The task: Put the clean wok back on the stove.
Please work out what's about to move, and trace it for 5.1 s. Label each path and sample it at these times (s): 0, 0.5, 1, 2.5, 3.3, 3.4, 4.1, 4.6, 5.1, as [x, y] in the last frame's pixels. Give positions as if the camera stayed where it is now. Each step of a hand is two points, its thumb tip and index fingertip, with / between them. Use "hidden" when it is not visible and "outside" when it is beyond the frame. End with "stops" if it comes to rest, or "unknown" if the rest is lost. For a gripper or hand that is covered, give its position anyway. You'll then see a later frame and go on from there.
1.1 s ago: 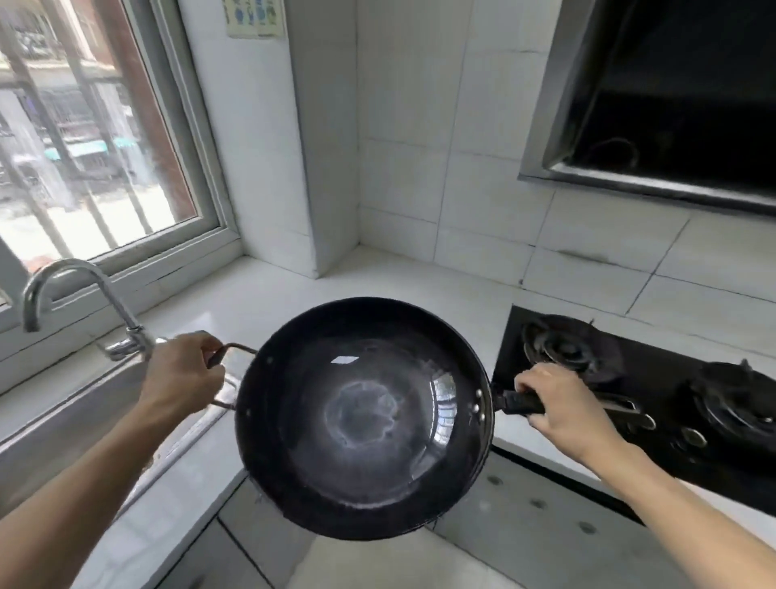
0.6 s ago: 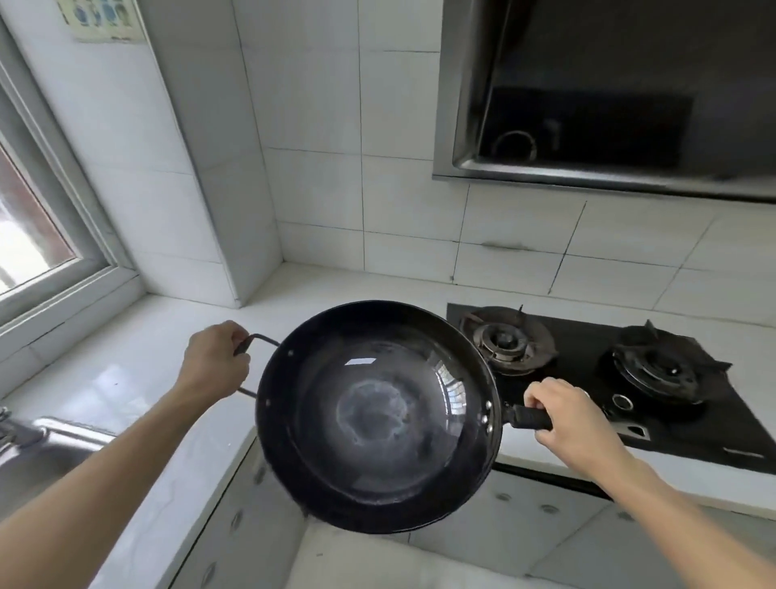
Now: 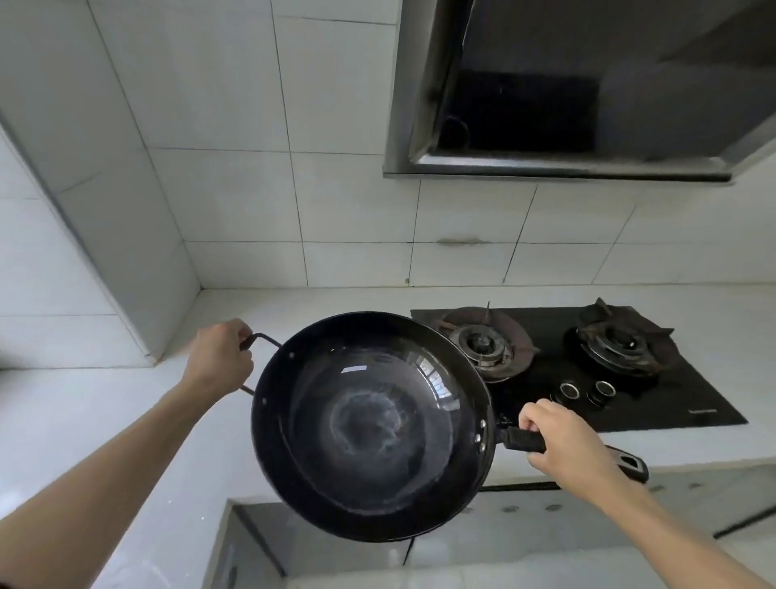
black wok: [373, 425] [365, 366] [349, 345] [354, 350] [359, 343] [360, 339] [366, 339] [353, 329] [350, 329]
left hand: [236, 353]/[248, 339] [257, 303]/[267, 293] [268, 286]/[278, 279] [302, 293]/[308, 286] [352, 372]/[353, 366] [360, 386]/[359, 383] [321, 422]/[329, 409] [307, 406]/[314, 391] [319, 403]/[323, 392]
right hand: [535, 457]/[530, 440] [487, 403]/[488, 390] [455, 391]/[455, 377] [431, 407]/[438, 393] [422, 417]/[430, 407] [417, 423]/[424, 412] [373, 438]/[383, 429] [338, 423]/[352, 415] [352, 424]/[370, 401]

